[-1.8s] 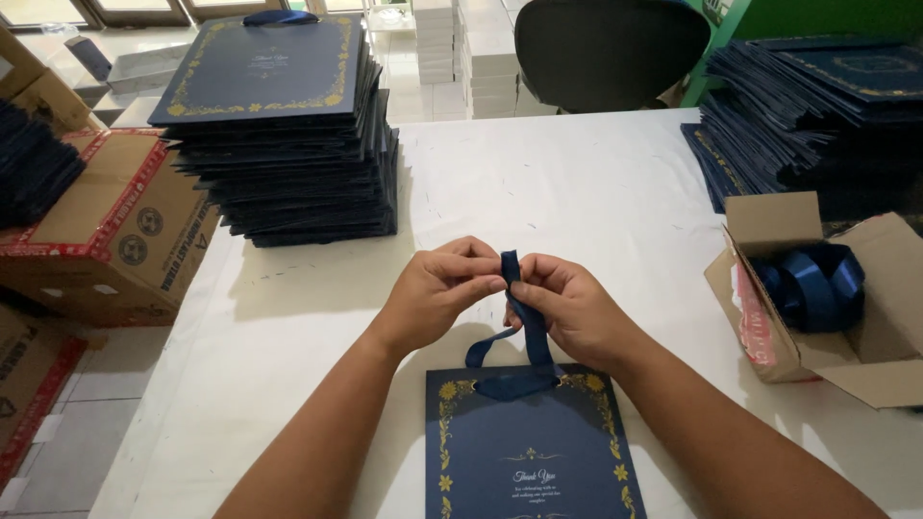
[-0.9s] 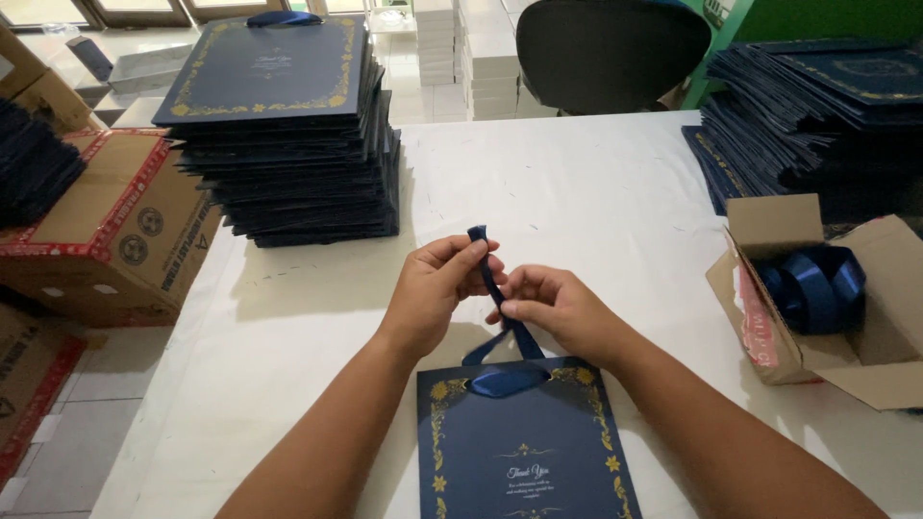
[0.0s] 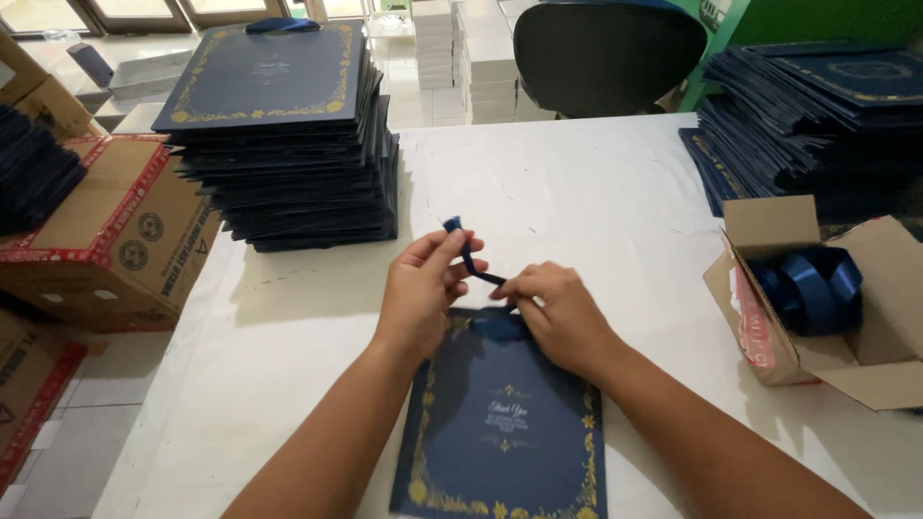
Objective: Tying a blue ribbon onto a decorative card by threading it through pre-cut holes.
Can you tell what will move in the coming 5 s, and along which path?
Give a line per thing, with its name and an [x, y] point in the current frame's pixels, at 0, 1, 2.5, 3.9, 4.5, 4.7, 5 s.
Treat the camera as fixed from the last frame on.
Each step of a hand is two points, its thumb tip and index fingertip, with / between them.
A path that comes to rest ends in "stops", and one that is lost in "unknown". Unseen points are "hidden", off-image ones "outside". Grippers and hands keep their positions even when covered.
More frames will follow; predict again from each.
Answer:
navy gift bag with gold floral border: [505, 412] [500, 411] [478, 426] stops
blue satin ribbon: [487, 280] [493, 299] [489, 314] [488, 326] stops
left hand: [462, 233]/[471, 232] [483, 296]/[499, 229] [482, 307]/[475, 215] [467, 296]/[496, 214] [481, 304]/[473, 243] [483, 306]/[479, 235] [488, 302]/[491, 235]
right hand: [512, 293]/[499, 301] [502, 299]/[501, 307] [501, 307]/[498, 314] [495, 327]/[494, 308] [501, 327]/[499, 317] [498, 329]/[497, 318] [501, 322]/[500, 310]

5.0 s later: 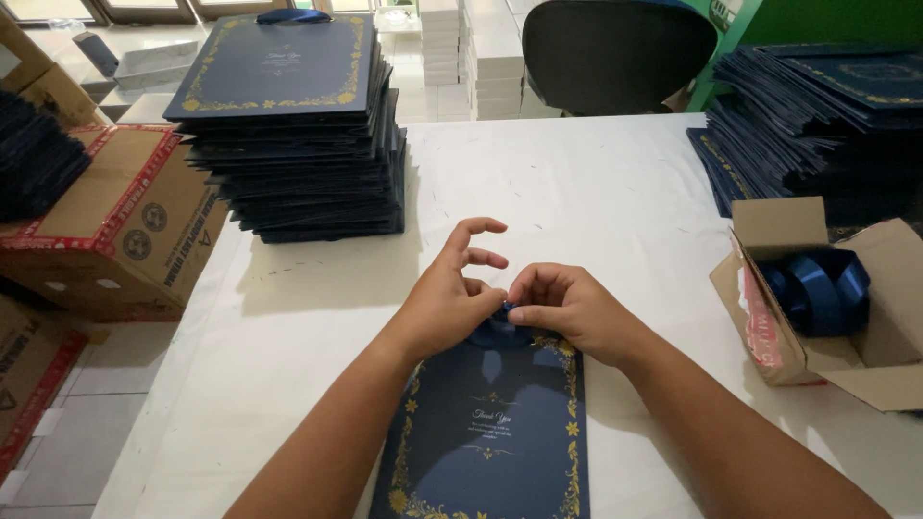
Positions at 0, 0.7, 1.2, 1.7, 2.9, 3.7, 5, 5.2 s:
blue satin ribbon: [500, 323] [506, 320] [511, 308] [508, 309] [503, 308] [518, 299] [527, 303] [526, 302]
left hand: [494, 299]/[498, 232] [504, 291]/[507, 287] [515, 284]/[520, 277] [515, 286]/[517, 280] [498, 260]/[503, 262] [527, 298]/[537, 297] [529, 280]/[533, 277] [524, 277]/[529, 283]
right hand: [507, 319]/[505, 307] [507, 301]/[513, 291] [529, 289]/[531, 282] [526, 289]/[520, 282] [516, 284]/[512, 281] [529, 270]/[529, 272] [538, 272]/[540, 246] [540, 270]/[537, 239]

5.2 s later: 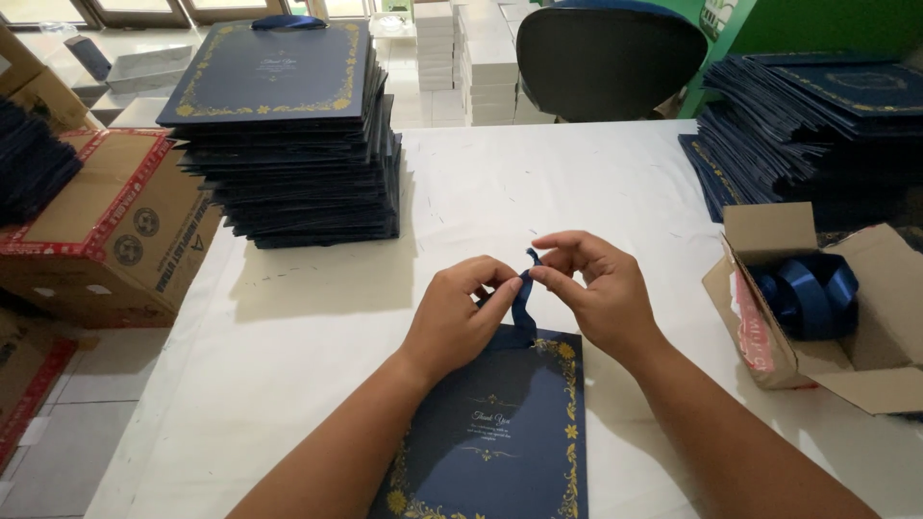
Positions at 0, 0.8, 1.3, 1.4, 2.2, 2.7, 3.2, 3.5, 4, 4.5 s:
blue satin ribbon: [522, 306] [519, 311] [520, 312] [520, 312] [521, 318] [514, 319] [516, 323] [517, 324] [522, 317] [515, 313]
left hand: [520, 280]/[524, 286] [522, 277]/[525, 266] [520, 278]/[523, 271] [521, 278]/[522, 272] [521, 291]/[517, 278] [516, 285]/[513, 280] [520, 294]/[522, 284] [519, 294]/[520, 283] [528, 291]/[521, 262] [517, 281]/[521, 237]
right hand: [535, 274]/[533, 243] [529, 290]/[534, 257] [530, 279]/[526, 270] [530, 279]/[525, 272] [529, 282]/[531, 283] [528, 289]/[529, 290] [531, 288]/[531, 289] [530, 288]/[532, 290] [537, 282]/[533, 278] [531, 272]/[527, 266]

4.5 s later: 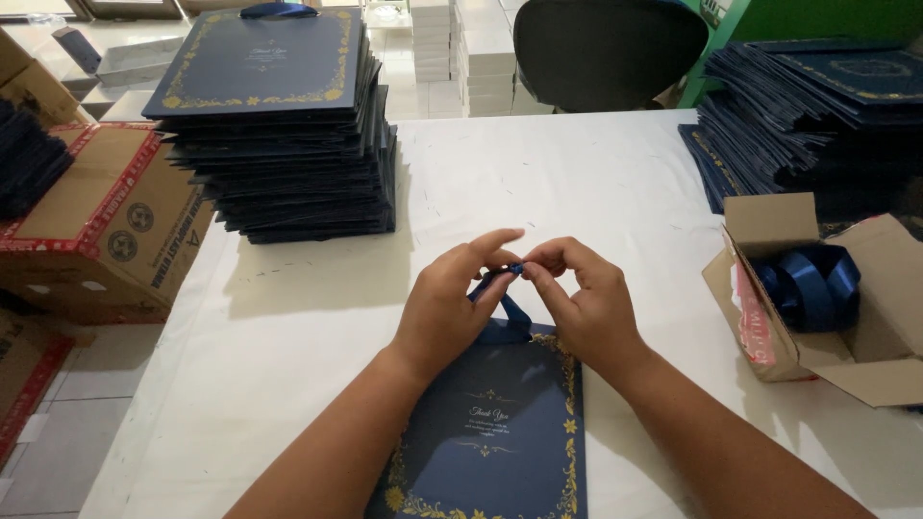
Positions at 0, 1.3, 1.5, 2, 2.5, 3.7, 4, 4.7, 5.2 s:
navy gift bag with gold floral border: [483, 420] [484, 419] [484, 418] [486, 420] [490, 417] [619, 467] [604, 438] [582, 268] [504, 419]
blue satin ribbon: [511, 307] [517, 311] [517, 312] [518, 310] [519, 284] [586, 502] [585, 444] hidden hidden
left hand: [513, 275]/[516, 229] [516, 282]/[521, 282] [517, 285]/[520, 285] [518, 288]/[520, 287] [484, 310]/[475, 304] outside [543, 495]/[585, 466] [446, 285]/[438, 277] [443, 292]/[427, 230]
right hand: [527, 266]/[523, 259] [525, 280]/[532, 275] [528, 285]/[529, 282] [539, 277]/[532, 273] [548, 245]/[544, 231] [612, 496]/[593, 427] [647, 509]/[627, 408] [711, 433]/[747, 347] [537, 507]/[511, 437]

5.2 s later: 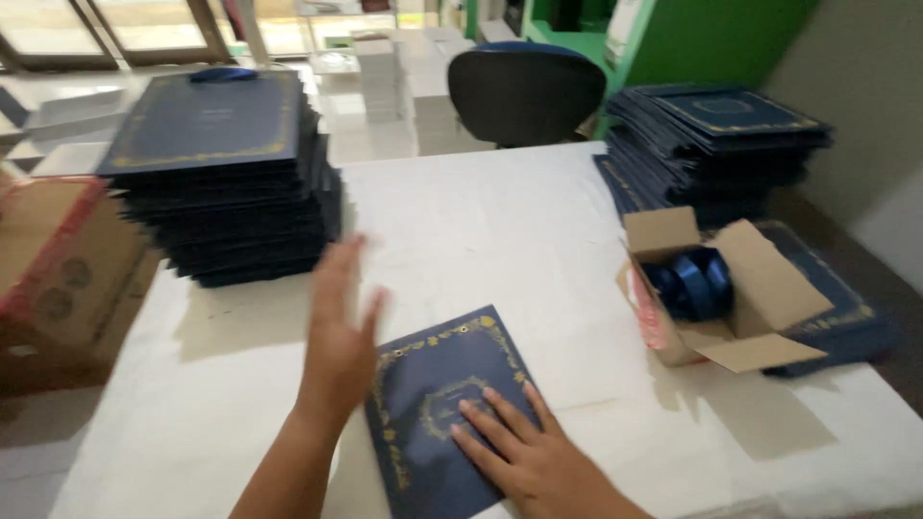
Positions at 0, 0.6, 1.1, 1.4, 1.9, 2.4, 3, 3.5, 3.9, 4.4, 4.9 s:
blue satin ribbon: hidden [688, 274] [741, 263] [841, 125] [456, 328] [524, 294] [567, 314] [573, 324] [574, 330] [579, 335] [582, 338]
left hand: [383, 301]/[367, 250] [478, 386]/[466, 312] [478, 387]/[465, 313] [477, 384]/[465, 310] [445, 348]/[442, 309] [441, 353]/[438, 366] [450, 345]/[443, 352] [436, 323]/[439, 335] [442, 330]/[441, 311] [437, 331]/[443, 328] [446, 334]/[448, 332]
right hand: [484, 491]/[457, 430] [687, 286]/[712, 293] [746, 232]/[756, 243] [912, 51]/[909, 64] [492, 290]/[477, 278] [455, 344]/[437, 281] [476, 324]/[454, 286] [446, 340]/[445, 323] [452, 328]/[447, 332] [448, 337]/[441, 333] [451, 335]/[448, 338]

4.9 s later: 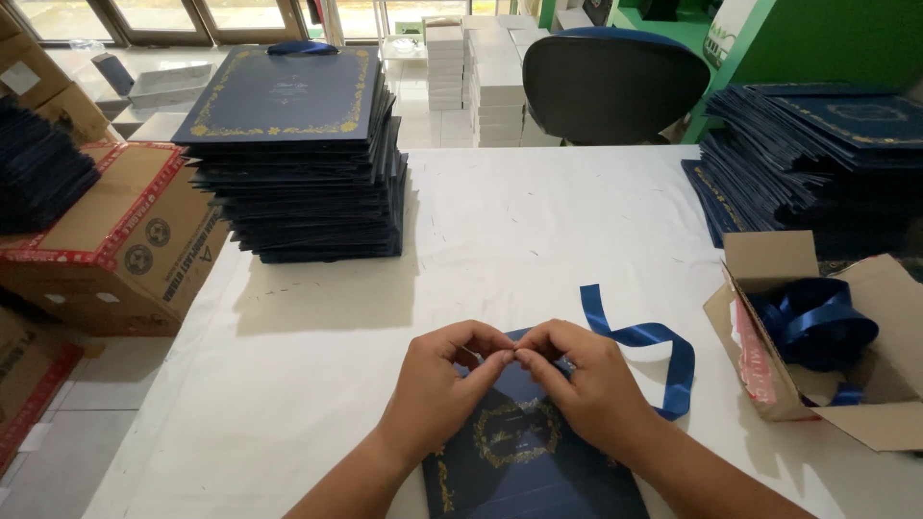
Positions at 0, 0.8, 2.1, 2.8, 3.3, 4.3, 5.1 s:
navy gift bag with gold floral border: [519, 432] [519, 432] [519, 432] [512, 480] [508, 481] [514, 485] [485, 477]
blue satin ribbon: [678, 381] [677, 378] [679, 384] [673, 385] [673, 384] [672, 386] [531, 388]
left hand: [514, 353]/[516, 351] [505, 351]/[512, 355] [507, 347]/[510, 348] [491, 391]/[483, 379] [489, 379]/[496, 381] [497, 378]/[497, 376] [436, 307]/[438, 288]
right hand: [518, 353]/[513, 355] [517, 363]/[507, 361] [527, 365]/[527, 356] [514, 371]/[517, 376] [516, 387]/[522, 389] [508, 389]/[525, 389] [530, 407]/[530, 353]

